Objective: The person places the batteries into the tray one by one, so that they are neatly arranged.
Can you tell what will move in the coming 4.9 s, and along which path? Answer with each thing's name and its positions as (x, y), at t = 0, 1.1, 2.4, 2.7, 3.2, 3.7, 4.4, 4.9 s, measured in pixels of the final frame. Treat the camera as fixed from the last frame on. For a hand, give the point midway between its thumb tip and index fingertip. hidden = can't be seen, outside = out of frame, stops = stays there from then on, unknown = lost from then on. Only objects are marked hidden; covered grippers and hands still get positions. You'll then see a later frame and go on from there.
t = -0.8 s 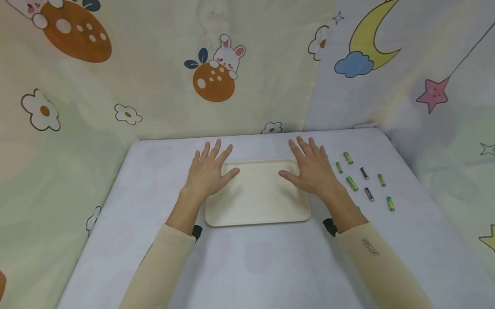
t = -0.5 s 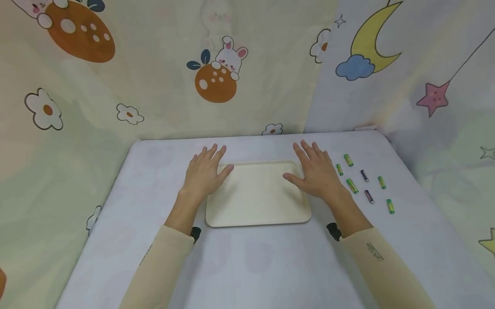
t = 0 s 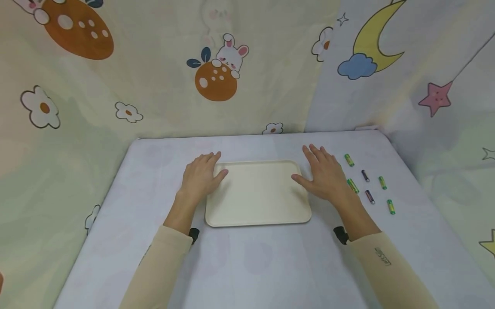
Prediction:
green and yellow AA battery: hidden (326, 171) (326, 171) (326, 171) (326, 171) (324, 170) (313, 169) (286, 169)
left hand: (224, 162) (216, 170) (212, 172) stops
right hand: (302, 161) (322, 167) (336, 162) (333, 158) (329, 164) (328, 167) (316, 166) (289, 166)

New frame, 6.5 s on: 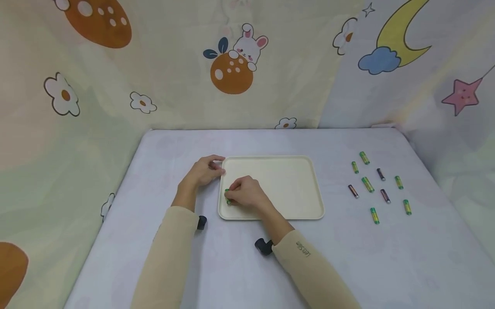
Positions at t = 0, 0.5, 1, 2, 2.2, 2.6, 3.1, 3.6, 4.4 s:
right hand: (229, 195) (233, 194) (259, 191) (318, 182) (325, 184) (340, 179) (364, 170) (371, 172) (372, 179)

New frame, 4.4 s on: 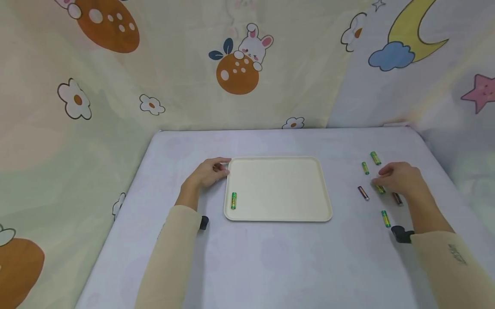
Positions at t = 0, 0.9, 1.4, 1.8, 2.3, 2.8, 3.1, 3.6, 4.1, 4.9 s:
green and yellow AA battery: (379, 186) (366, 181) (331, 177) (312, 179) (285, 183) (264, 192) (252, 197) (243, 201) (234, 201) (234, 201)
right hand: (383, 180) (367, 177) (333, 172) (313, 174) (286, 178) (264, 189) (252, 193) (242, 196) (245, 194) (277, 189)

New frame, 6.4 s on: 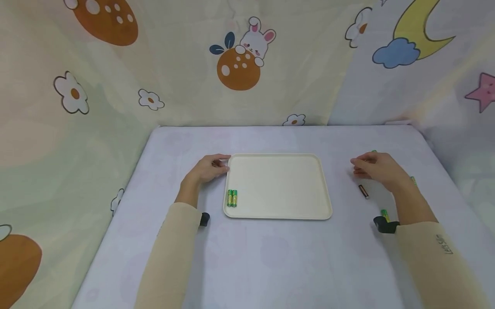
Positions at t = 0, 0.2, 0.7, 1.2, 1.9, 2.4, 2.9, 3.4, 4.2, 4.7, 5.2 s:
green and yellow AA battery: (374, 153) (374, 153) (374, 153) (375, 158) (373, 157) (359, 151) (321, 155) (284, 168) (247, 195) (239, 199) (240, 199)
right hand: (356, 161) (369, 158) (387, 148) (383, 151) (380, 156) (363, 147) (323, 152) (286, 167) (247, 194) (243, 196) (264, 194)

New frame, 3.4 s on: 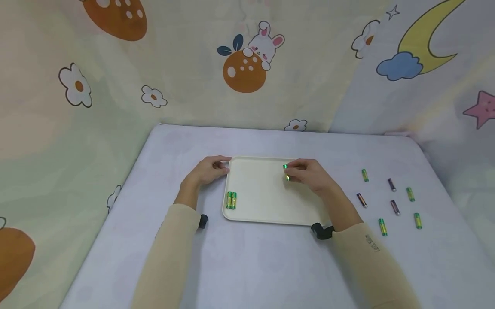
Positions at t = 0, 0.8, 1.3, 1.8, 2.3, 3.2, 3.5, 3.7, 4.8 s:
green and yellow AA battery: (286, 173) (247, 198) (239, 201) stops
right hand: (288, 171) (249, 197) (244, 198) (266, 198) (314, 189) (357, 188) (372, 188) (383, 188) (391, 224)

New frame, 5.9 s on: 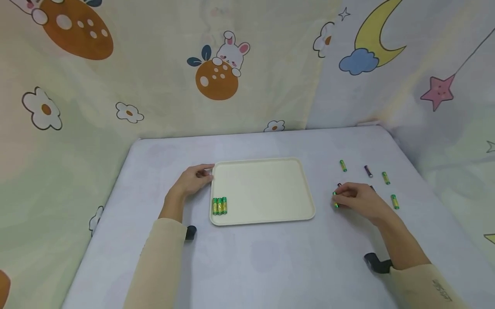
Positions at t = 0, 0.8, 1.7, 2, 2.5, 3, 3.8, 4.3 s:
green and yellow AA battery: (336, 200) (294, 188) (251, 196) (237, 203) (228, 206) stops
right hand: (337, 198) (295, 185) (250, 194) (237, 201) (231, 202) (241, 201) (278, 182) (305, 174)

